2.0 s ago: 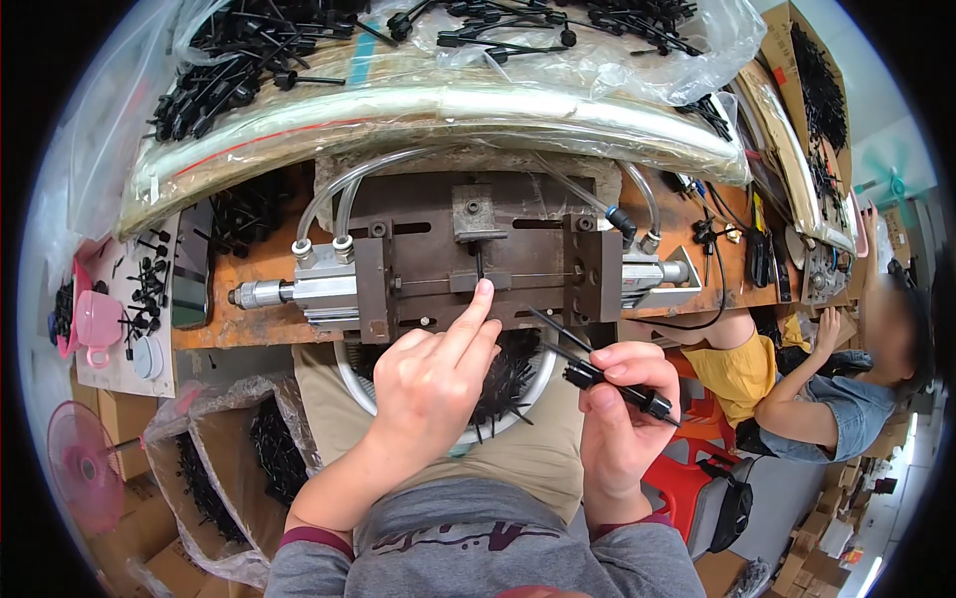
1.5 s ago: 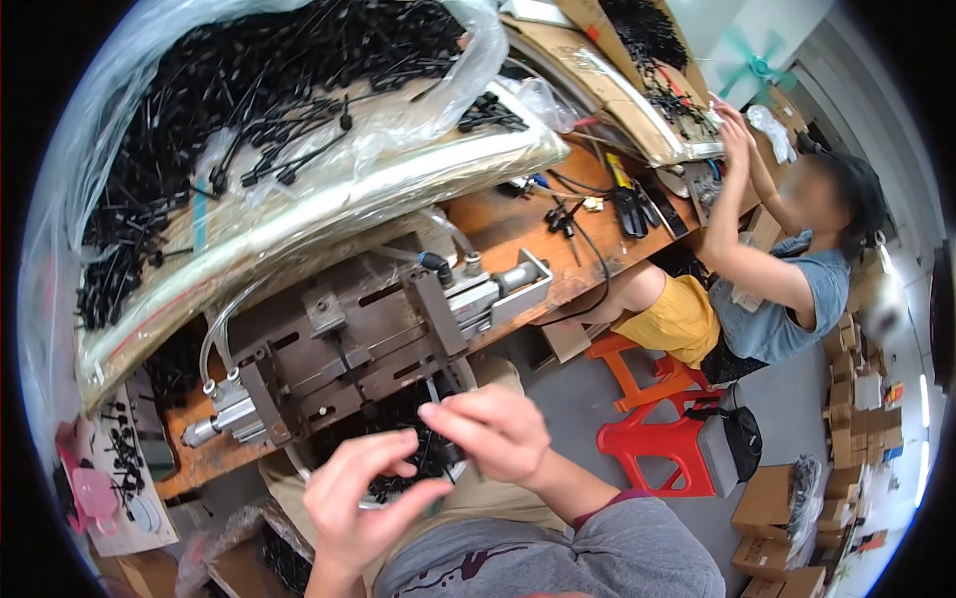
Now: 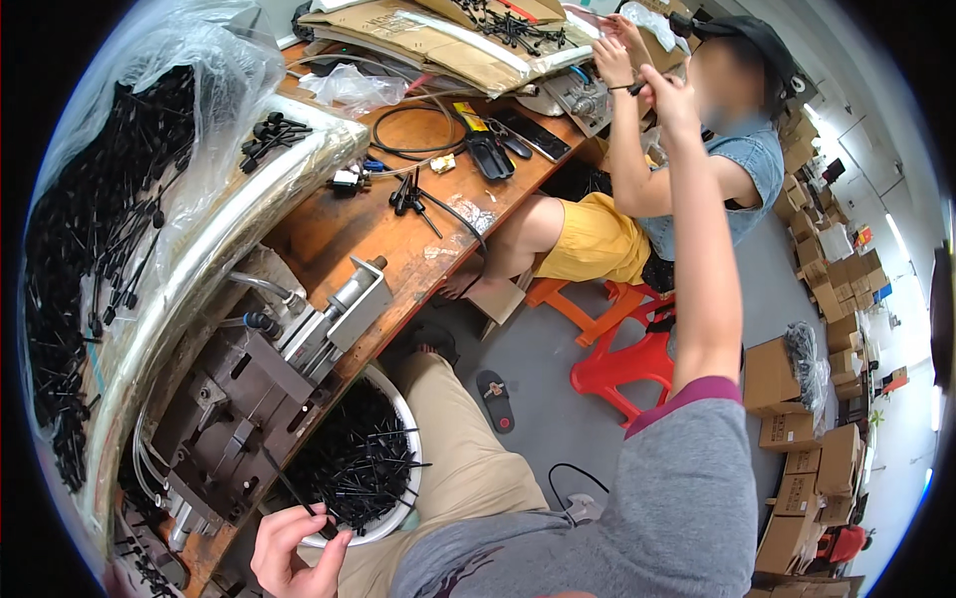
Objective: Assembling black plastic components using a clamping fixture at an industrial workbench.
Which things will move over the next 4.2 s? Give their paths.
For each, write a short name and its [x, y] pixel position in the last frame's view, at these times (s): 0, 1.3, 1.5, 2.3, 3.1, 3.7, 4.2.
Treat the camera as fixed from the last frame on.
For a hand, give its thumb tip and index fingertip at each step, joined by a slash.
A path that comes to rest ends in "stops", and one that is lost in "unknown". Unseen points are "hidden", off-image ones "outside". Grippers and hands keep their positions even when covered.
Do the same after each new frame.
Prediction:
small bunch of black plastic stems: [635, 88] [369, 448] [353, 455] [345, 464] [318, 467] [323, 474] [317, 441]
black plastic stem with knob: [294, 493] [248, 438] [251, 428] [242, 424] hidden hidden hidden
left hand: [340, 530]/[311, 516] [303, 491]/[281, 474] [306, 482]/[286, 469] [301, 476]/[278, 461] [355, 539]/[335, 515] [358, 539]/[338, 518] [309, 479]/[284, 461]
right hand: [638, 66]/[671, 53] [371, 460]/[357, 446] [359, 462]/[341, 447] [329, 474]/[348, 466] [304, 437]/[295, 455] [308, 448]/[309, 468] [339, 434]/[303, 421]

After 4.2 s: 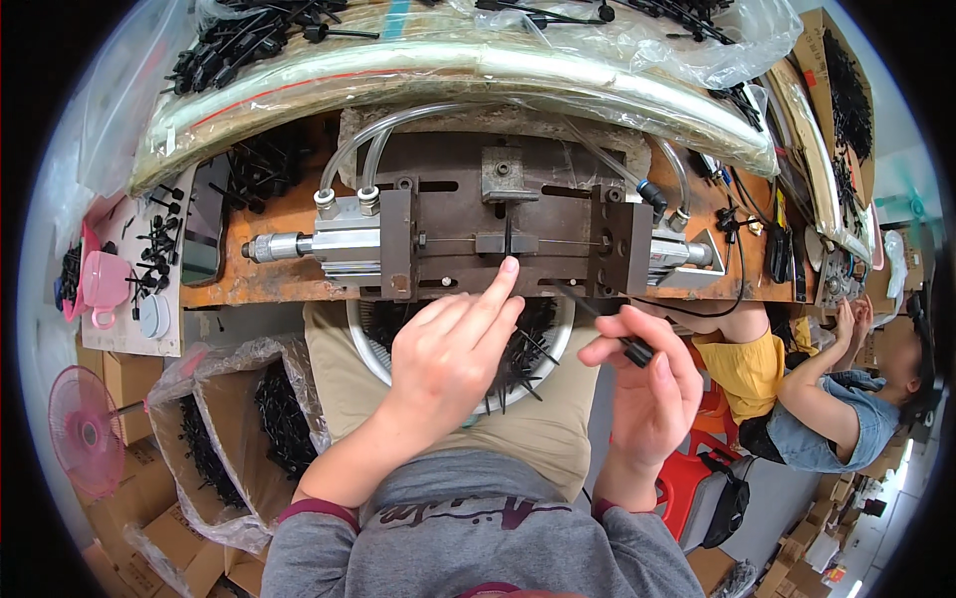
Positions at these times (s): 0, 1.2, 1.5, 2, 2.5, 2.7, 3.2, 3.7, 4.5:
small bunch of black plastic stems: [624, 338] [508, 232] [505, 261] hidden hidden hidden hidden hidden hidden
handful of black plastic stems: hidden hidden hidden hidden hidden hidden outside outside [548, 343]
left hand: [503, 333]/[512, 301] [469, 421]/[478, 401] [484, 376]/[489, 343] [386, 344]/[373, 316] [442, 385]/[434, 347] [443, 398]/[435, 357] [458, 407]/[454, 368] [484, 423]/[480, 379] [531, 383]/[535, 333]
right hand: [666, 357]/[623, 309] [513, 318]/[512, 297] [519, 324]/[524, 295] [512, 398]/[512, 381] [667, 62]/[655, 27] [578, 1]/outside [552, 22]/outside outside [532, 330]/[533, 302]

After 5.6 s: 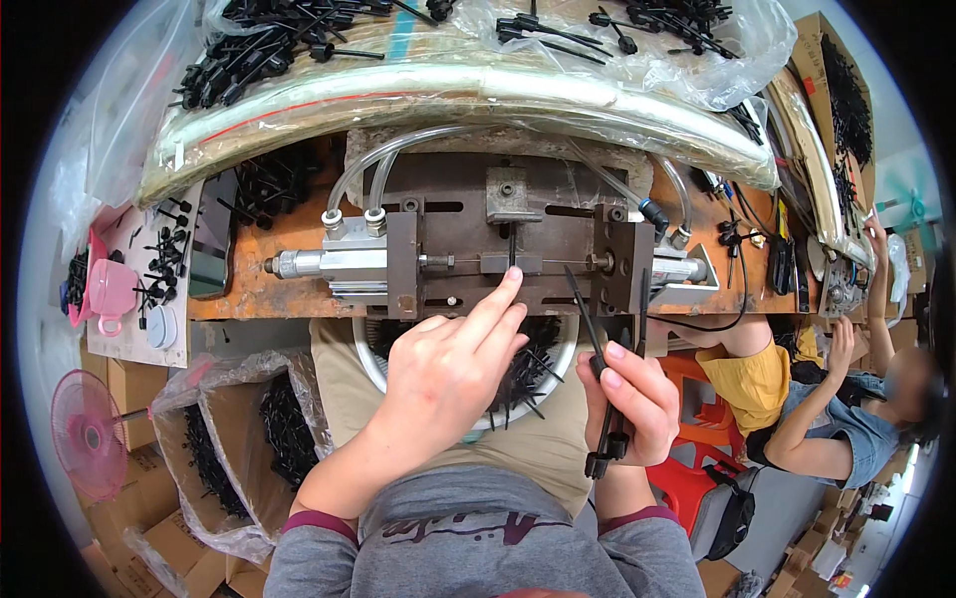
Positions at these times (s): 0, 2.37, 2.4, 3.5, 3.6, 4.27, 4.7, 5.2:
handful of black plastic stems: [609, 404] [627, 404] [626, 402] [629, 390] [627, 393] [545, 339] [580, 360] [620, 384]
left hand: [514, 350]/[516, 319] [506, 332]/[514, 304] [505, 331]/[514, 304] [505, 338]/[514, 308] [505, 338]/[514, 308] [527, 402]/[527, 365] [487, 339]/[500, 318] [494, 345]/[506, 318]
right hand: [568, 372]/[604, 378] [598, 362]/[627, 363] [599, 359]/[627, 360] [611, 374]/[627, 361] [613, 380]/[625, 359] [531, 375]/[542, 332] [568, 375]/[620, 326] [575, 397]/[645, 338]

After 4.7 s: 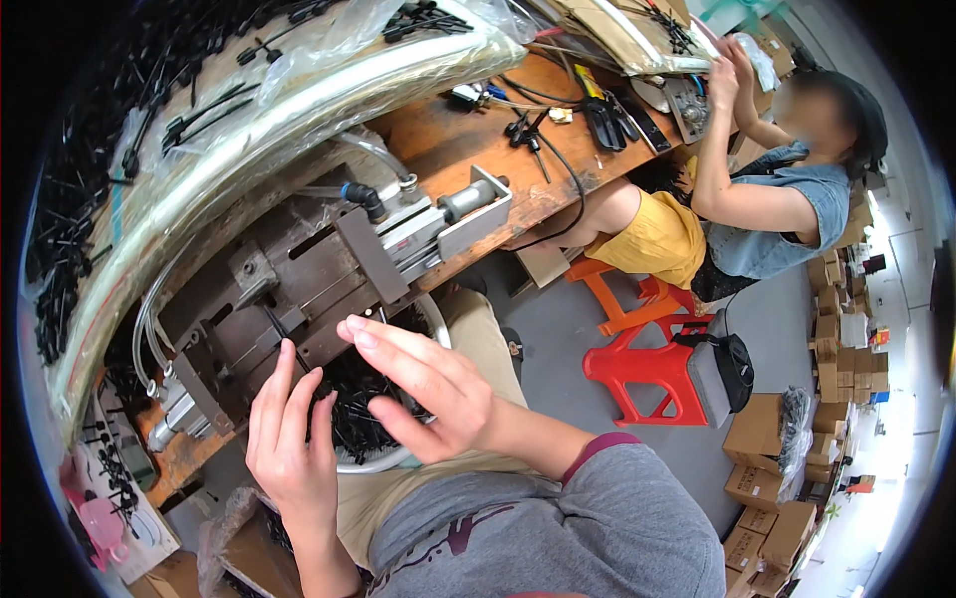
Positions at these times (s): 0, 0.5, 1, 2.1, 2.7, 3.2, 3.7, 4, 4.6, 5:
handful of black plastic stems: [369, 379] [416, 379] [392, 379] hidden hidden hidden hidden hidden hidden hidden
black plastic stem with knob: [284, 335] [284, 322] [286, 313] [348, 441] [342, 465] [363, 472] [381, 527] [403, 520] [408, 561] hidden
thin black plastic rod: hidden hidden hidden hidden [447, 396] [406, 435] [404, 436] [408, 439] hidden hidden
left hand: [320, 395]/[310, 375] [327, 397]/[313, 373] [334, 390]/[316, 368] [350, 445]/[365, 430] [367, 450]/[356, 433] [394, 449]/[380, 416] [418, 490]/[397, 462] [428, 486]/[410, 464] [432, 530]/[427, 512] unknown
right hand: [379, 394]/[368, 331] [397, 409]/[394, 327] [382, 400]/[376, 373] [424, 437]/[421, 411] [453, 400]/[453, 391] [441, 425]/[434, 416] [415, 399]/[396, 399] [402, 385]/[396, 387] [509, 251]/[489, 278] [491, 244]/[472, 254]

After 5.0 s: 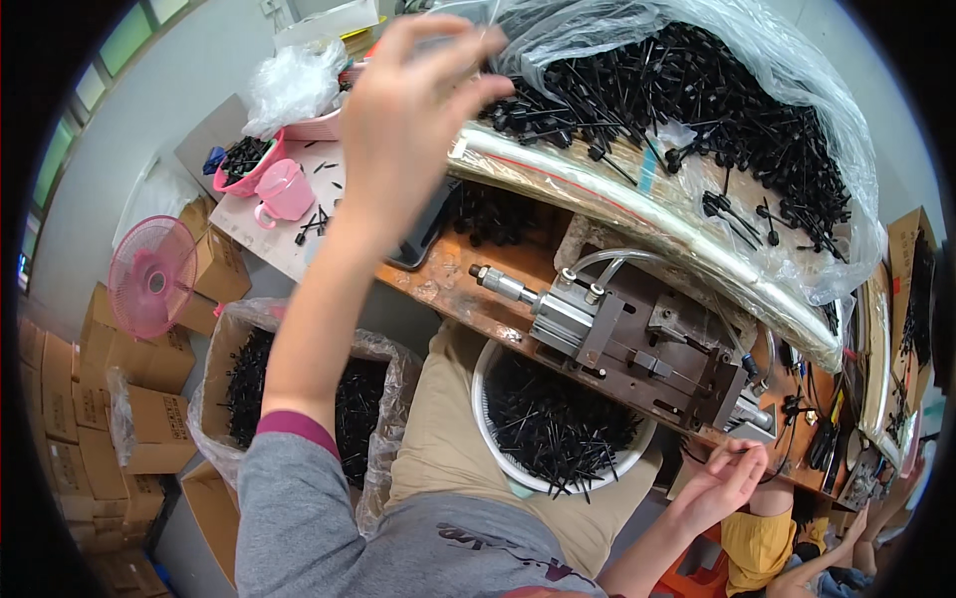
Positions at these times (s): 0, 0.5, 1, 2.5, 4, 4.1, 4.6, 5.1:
thin black plastic rod: hidden hidden [652, 457] [610, 463] [604, 470] [610, 466] [632, 365] [654, 354]
bundle of black knobbed stems: [726, 214] [726, 214] [726, 214] [726, 214] [726, 214] [726, 214] [726, 214] [746, 203]
left hand: [490, 83]/[496, 45] [575, 398]/[614, 350] [532, 454]/[542, 443] [556, 500]/[569, 487] [546, 507]/[567, 488] [549, 506]/[568, 488] [598, 433]/[610, 410] [623, 418]/[638, 400]
right hand: [757, 450]/[746, 445] [667, 428]/[675, 402] [663, 459]/[662, 455] [633, 441]/[617, 442] unknown

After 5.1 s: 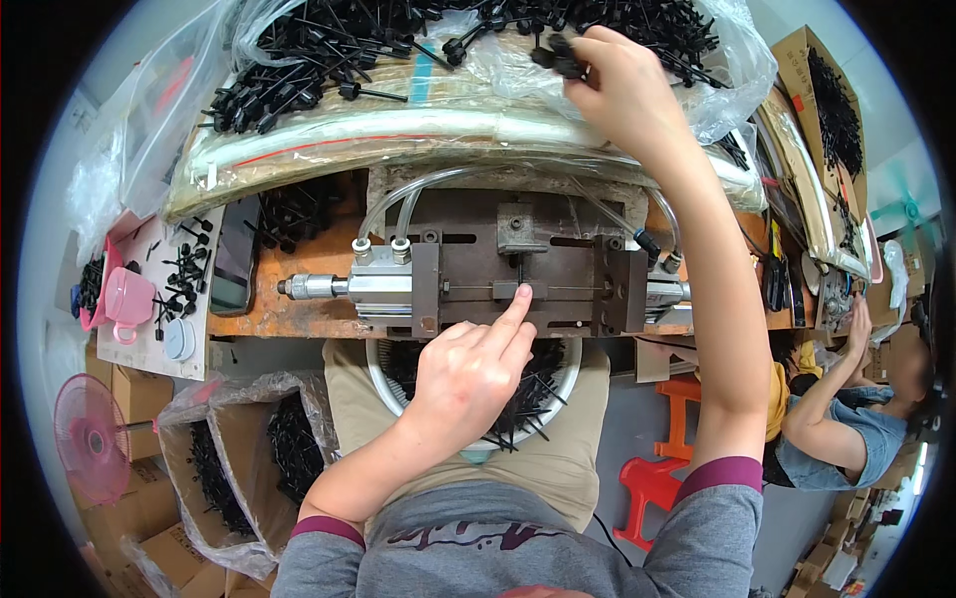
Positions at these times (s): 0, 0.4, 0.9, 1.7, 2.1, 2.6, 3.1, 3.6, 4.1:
thin black plastic rod: [520, 275] [518, 276] [517, 310] hidden hidden hidden hidden hidden hidden
bundle of black knobbed stems: [562, 58] [635, 249] [548, 374] [608, 380] [557, 378] [604, 356] [616, 365] [606, 374] [597, 367]
black plastic stem with knob: hidden hidden hidden [517, 279] [516, 305] hidden hidden hidden hidden
left hand: [520, 359]/[524, 335] [510, 361]/[514, 338] [525, 412]/[536, 383] [511, 364]/[516, 338] [543, 434]/[553, 393] [515, 368]/[517, 346] [514, 361]/[517, 335] stops
right hand: [570, 76]/[569, 55] [609, 215]/[607, 177] [543, 353]/[534, 314] [588, 343]/[611, 332] [555, 372]/[558, 349] [541, 394]/[594, 323] [564, 406]/[626, 348] [563, 422]/[609, 362] [540, 399]/[580, 374]

